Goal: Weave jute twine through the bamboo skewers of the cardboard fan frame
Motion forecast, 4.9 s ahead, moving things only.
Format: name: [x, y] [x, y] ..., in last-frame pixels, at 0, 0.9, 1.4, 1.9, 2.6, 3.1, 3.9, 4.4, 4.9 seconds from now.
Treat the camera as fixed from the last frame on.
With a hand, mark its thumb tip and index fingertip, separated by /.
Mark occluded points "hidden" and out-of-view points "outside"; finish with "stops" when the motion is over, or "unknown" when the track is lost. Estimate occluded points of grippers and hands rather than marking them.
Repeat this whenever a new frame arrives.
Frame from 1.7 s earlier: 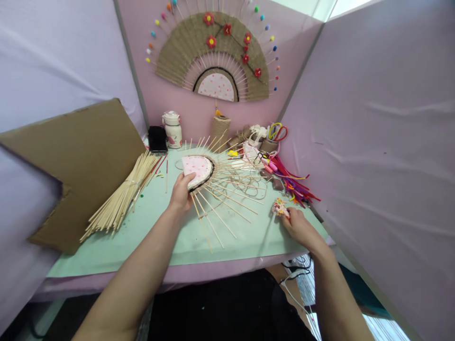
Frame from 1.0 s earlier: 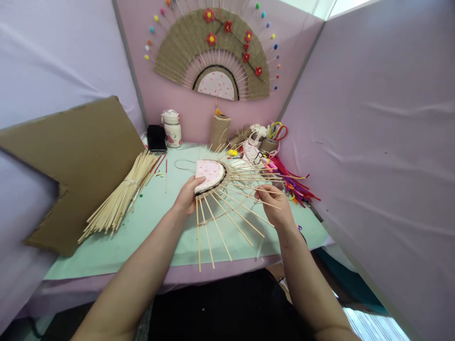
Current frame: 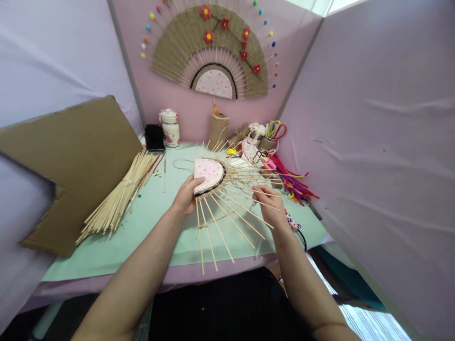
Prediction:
cardboard fan frame with bamboo skewers: [218, 177] [206, 171] [210, 171] [214, 177] [218, 179] [219, 179] [221, 180] [215, 176] [221, 180]
floral hot glue gun: [291, 222] [279, 210] [289, 190] [282, 180] [262, 181] [261, 180] [261, 180] [282, 201] [290, 211]
loose jute twine: [247, 188] [240, 180] [240, 180] [240, 180] [240, 180] [240, 180] [240, 180] [240, 180] [245, 186]
left hand: [206, 179]/[205, 174] [197, 172]/[194, 168] [204, 175]/[205, 173] [206, 180]/[209, 176] [210, 183]/[212, 182] [210, 183]/[214, 182] [212, 184]/[215, 182] [206, 179]/[208, 176] [209, 181]/[213, 174]
right hand: [253, 188]/[252, 193] [277, 219]/[280, 205] [288, 201]/[285, 198] [275, 187]/[261, 187] [260, 183]/[247, 188] [259, 182]/[247, 189] [259, 182]/[248, 189] [279, 207]/[281, 205] [253, 198]/[251, 182]

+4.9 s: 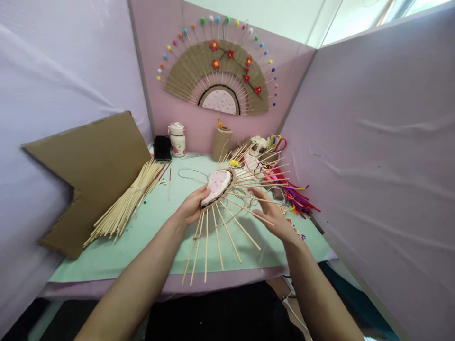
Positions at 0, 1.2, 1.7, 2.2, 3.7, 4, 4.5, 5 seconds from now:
left hand: [212, 191]/[216, 184] [212, 189]/[215, 180] [211, 189]/[214, 180] [212, 189]/[214, 180] [214, 189]/[213, 180] [210, 186]/[205, 175] [211, 186]/[210, 179] [212, 187]/[207, 176]
right hand: [254, 208]/[253, 193] [285, 201]/[275, 193] [294, 197]/[292, 197] [272, 193]/[274, 194] [267, 191]/[267, 192] [276, 193]/[275, 189] [277, 194]/[274, 194] [262, 199]/[259, 195]

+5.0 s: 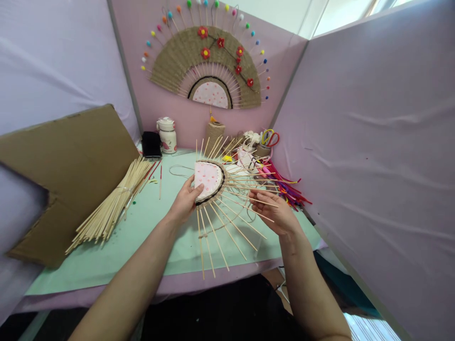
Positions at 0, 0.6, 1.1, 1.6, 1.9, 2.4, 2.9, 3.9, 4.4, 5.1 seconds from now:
cardboard fan frame with bamboo skewers: [218, 183] [218, 184] [219, 186] [220, 186] [220, 187] [218, 185] [220, 185] [205, 181] [174, 204] [185, 203]
loose jute twine: [245, 192] [245, 193] [245, 193] [245, 193] [245, 194] [244, 193] [244, 193] [242, 190] [224, 186] [233, 180]
left hand: [204, 185]/[199, 173] [208, 186]/[201, 175] [209, 188]/[202, 176] [209, 188]/[203, 176] [209, 188]/[203, 176] [207, 186]/[202, 175] [209, 187]/[205, 176] [195, 182]/[189, 172] [162, 206]/[161, 195] [177, 202]/[171, 192]
right hand: [256, 194]/[252, 190] [255, 198]/[253, 194] [254, 195]/[254, 198] [255, 196]/[254, 200] [255, 196]/[254, 199] [255, 199]/[252, 198] [250, 202]/[252, 202] [263, 192]/[262, 191] [240, 190]/[237, 186] [235, 174]/[231, 169]

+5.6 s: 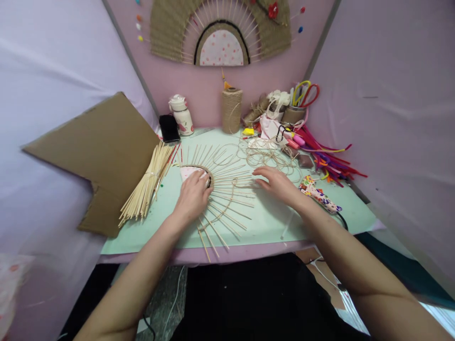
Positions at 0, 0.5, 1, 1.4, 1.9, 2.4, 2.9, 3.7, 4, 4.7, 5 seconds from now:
loose jute twine: [265, 157] [265, 157] [265, 157] [265, 157] [262, 161] [260, 161] stops
left hand: [209, 187]/[209, 175] [220, 190]/[222, 179] [221, 195]/[233, 192] [222, 195]/[234, 192] [223, 182]/[233, 167] [221, 181]/[232, 165] [186, 179]/[176, 166] [189, 178]/[188, 170] [189, 177]/[186, 169] [191, 180]/[186, 169] [191, 181]/[186, 170]
right hand: [257, 181]/[253, 178] [293, 162]/[292, 159] [249, 189]/[243, 190] [248, 188]/[242, 186] [256, 177]/[255, 172] [266, 174]/[265, 174] [237, 189]/[232, 183] [238, 198]/[238, 194] [248, 193]/[237, 192] [247, 198]/[249, 191] [247, 198]/[251, 191]

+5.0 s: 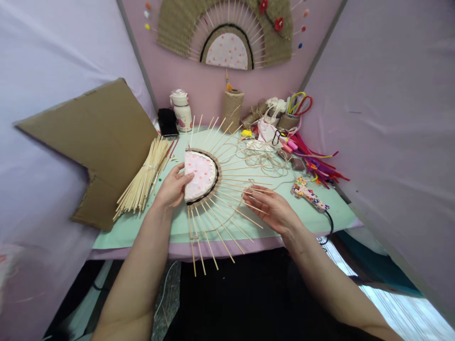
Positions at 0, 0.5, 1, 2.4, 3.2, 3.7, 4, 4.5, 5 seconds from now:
cardboard fan frame with bamboo skewers: [211, 177] [211, 178] [210, 176] [229, 165] stops
loose jute twine: [263, 161] [263, 162] [264, 162] [276, 166] [275, 168] stops
left hand: [195, 175]/[190, 164] [194, 176]/[189, 165] [194, 175]/[196, 168] [217, 161]/[219, 153] stops
right hand: [251, 193]/[254, 187] [258, 192]/[257, 187] [264, 190]/[264, 180] [267, 191]/[265, 191] [270, 193]/[266, 190] [281, 189]/[280, 181] [283, 188]/[283, 181] [285, 186]/[287, 180] [292, 182]/[296, 178]

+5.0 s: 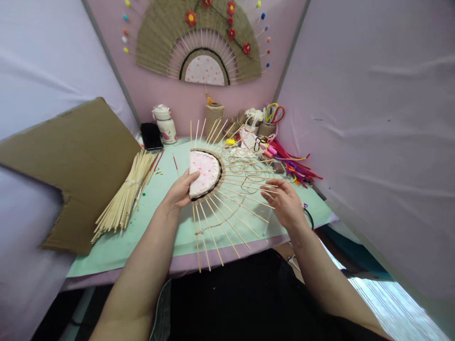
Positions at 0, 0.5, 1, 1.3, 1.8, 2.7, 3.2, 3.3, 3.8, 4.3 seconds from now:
cardboard fan frame with bamboo skewers: [214, 175] [206, 171] [205, 169] [208, 168] stops
floral hot glue gun: [303, 205] [285, 191] [326, 169] [284, 185] [264, 193] stops
left hand: [201, 174]/[202, 164] [191, 169]/[196, 164] stops
right hand: [269, 186]/[272, 182] [282, 199]/[287, 188] [326, 173]/[317, 177] [281, 189]/[277, 199] [262, 198]/[272, 213] [262, 196]/[263, 210] [261, 197]/[258, 209] [261, 197]/[258, 209] [261, 197]/[259, 210] [260, 198]/[260, 212]

